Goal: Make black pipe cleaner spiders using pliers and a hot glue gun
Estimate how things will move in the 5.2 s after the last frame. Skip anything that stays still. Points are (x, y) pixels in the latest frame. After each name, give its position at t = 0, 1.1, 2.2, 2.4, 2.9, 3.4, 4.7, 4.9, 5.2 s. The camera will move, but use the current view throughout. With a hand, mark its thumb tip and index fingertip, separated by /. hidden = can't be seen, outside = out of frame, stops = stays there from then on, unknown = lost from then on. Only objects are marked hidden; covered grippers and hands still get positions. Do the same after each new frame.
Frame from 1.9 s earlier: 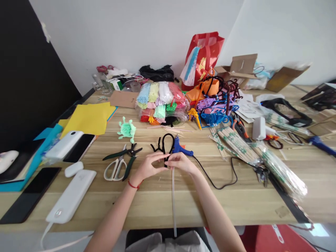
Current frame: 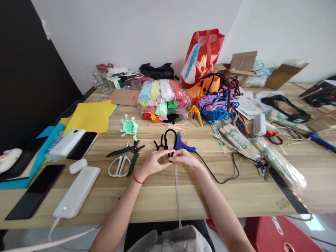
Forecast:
black pipe cleaner: (170, 143) (164, 156) (165, 145) (164, 146) (159, 152) (157, 156) (154, 158) stops
left hand: (171, 163)/(175, 152) (166, 156)/(161, 134) (167, 153)/(168, 160) (167, 151)/(168, 159) (161, 146)/(162, 154) (158, 146)/(159, 156) (148, 139)/(154, 150) (151, 140)/(156, 150) (152, 140)/(154, 150)
right hand: (170, 159)/(175, 163) (167, 172)/(170, 173) (165, 166)/(167, 166) (165, 165)/(168, 166) (162, 169)/(165, 171) (160, 175)/(163, 175) (154, 177)/(159, 179) stops

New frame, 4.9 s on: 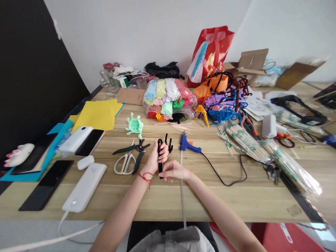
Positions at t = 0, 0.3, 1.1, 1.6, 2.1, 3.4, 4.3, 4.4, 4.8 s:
black pipe cleaner: (160, 158) (160, 159) (159, 160) (158, 160) (162, 153) (174, 151) (169, 154) (148, 155) (122, 149)
left hand: (157, 138)/(162, 149) (158, 138)/(160, 149) (159, 139)/(159, 148) (160, 139)/(159, 147) (164, 142)/(168, 143) (173, 154)/(174, 150) (165, 149)/(163, 151) (149, 142)/(150, 147) (128, 149)/(122, 149)
right hand: (160, 177)/(165, 180) (159, 176)/(164, 179) (159, 179)/(163, 181) (158, 179)/(162, 181) (161, 169)/(165, 171) (176, 150)/(176, 152) (171, 153)/(168, 158) (165, 158)/(162, 163) (151, 170)/(151, 169)

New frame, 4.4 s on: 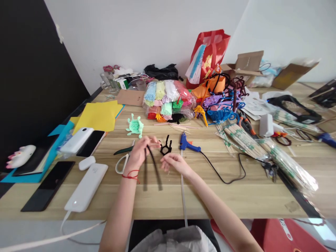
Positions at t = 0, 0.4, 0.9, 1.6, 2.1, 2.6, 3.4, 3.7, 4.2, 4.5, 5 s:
black pipe cleaner: (149, 154) (122, 149) (123, 151) (161, 141) (159, 142) (159, 144) (163, 149) (163, 149) (162, 150) (162, 154) (160, 160)
green-handled pliers: (129, 149) (137, 149) (142, 150) (187, 146) (172, 159) (170, 160) (174, 156) (174, 155) (175, 156) (171, 161) (169, 162)
left hand: (149, 142)/(150, 146) (129, 150)/(123, 149) (130, 151)/(128, 150) (164, 143)/(164, 140) (163, 144)/(162, 140) (162, 145)/(164, 141) (166, 150)/(169, 149) (164, 149)/(168, 148) (166, 152)/(169, 146) (169, 155)/(169, 151) (169, 156)/(167, 155)
right hand: (165, 157)/(162, 162) (152, 169)/(151, 169) (148, 175)/(146, 160) (182, 162)/(173, 138) (177, 175)/(163, 170) (176, 176)/(161, 171) (178, 170)/(164, 163) (178, 171)/(166, 164) (176, 170)/(166, 165) (174, 177)/(162, 171) (177, 181)/(160, 174)

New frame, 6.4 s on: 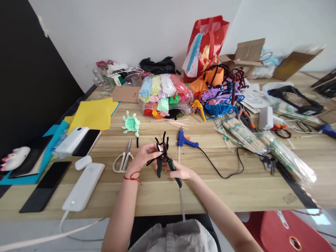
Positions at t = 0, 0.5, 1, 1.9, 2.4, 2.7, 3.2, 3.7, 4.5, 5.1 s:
black pipe cleaner: (153, 160) (153, 159) (153, 159) (167, 148) (207, 131) (202, 134) (194, 138) (187, 142) (184, 139) (168, 142)
black pipe cleaner piece: hidden hidden hidden (151, 159) (153, 143) (152, 143) (147, 141) (155, 138) stops
green-handled pliers: (165, 160) (166, 160) (166, 159) (167, 157) (210, 136) (211, 140) (211, 142) stops
left hand: (162, 154)/(160, 152) (162, 154)/(160, 152) (163, 153)/(161, 152) (163, 152)/(161, 151) (159, 145)/(156, 143) (157, 144)/(157, 139) (148, 139)/(149, 137) (141, 140)/(143, 135) (176, 161)/(181, 158) (161, 144)/(161, 141)
right hand: (167, 177)/(156, 166) (168, 177)/(161, 167) (166, 175)/(162, 167) (171, 173)/(161, 164) (199, 143)/(204, 130) (207, 143)/(216, 133) (206, 140)/(211, 135) (184, 144)/(182, 139) (186, 140)/(186, 136) (173, 149)/(173, 148)

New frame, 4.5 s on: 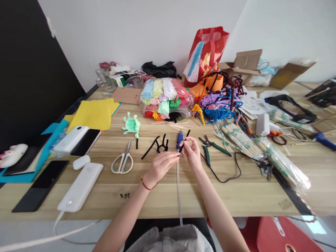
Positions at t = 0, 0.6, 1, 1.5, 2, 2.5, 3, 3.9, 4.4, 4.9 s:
black pipe cleaner: (184, 141) (168, 144) (168, 146) (170, 146) (169, 146) (167, 148) (168, 147) stops
left hand: (175, 163)/(180, 160) (162, 146)/(161, 143) (162, 147)/(163, 145) (161, 145)/(161, 143) (161, 144)/(162, 143) (160, 144)/(161, 148) (162, 145)/(160, 152) (161, 146)/(159, 152) (163, 148)/(161, 154) (164, 148)/(161, 154)
right hand: (185, 143)/(186, 139) (173, 151)/(172, 150) (173, 151)/(170, 149) (173, 153)/(172, 146) (175, 150)/(174, 148) (173, 151)/(172, 148) (175, 150)/(173, 147) (176, 151)/(176, 148) (175, 152)/(176, 148) (177, 150)/(176, 149)

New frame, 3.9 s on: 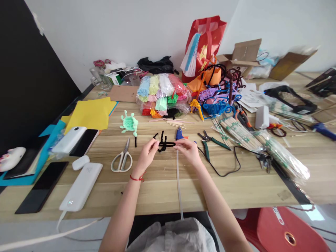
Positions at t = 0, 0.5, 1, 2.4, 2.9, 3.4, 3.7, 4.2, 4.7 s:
black pipe cleaner: (168, 144) (169, 145) (169, 145) (166, 146) (174, 142) (168, 157) (164, 150) (160, 146) (154, 142)
green-handled pliers: (208, 141) (208, 141) (208, 141) (208, 141) (208, 141) (208, 141) (208, 140) (209, 138) (185, 136)
left hand: (159, 144)/(158, 149) (161, 145)/(159, 151) (162, 145)/(159, 152) (159, 144)/(159, 146) (165, 147)/(163, 150) (171, 154)/(171, 161) (166, 149)/(169, 154) (161, 145)/(162, 149) (154, 141)/(156, 142)
right hand: (174, 148)/(175, 144) (174, 149)/(174, 144) (175, 146)/(175, 145) (173, 149)/(173, 149) (179, 141)/(178, 142) (174, 152)/(173, 152) (202, 138)/(205, 136) (205, 141)/(215, 134) (201, 135)/(175, 135)

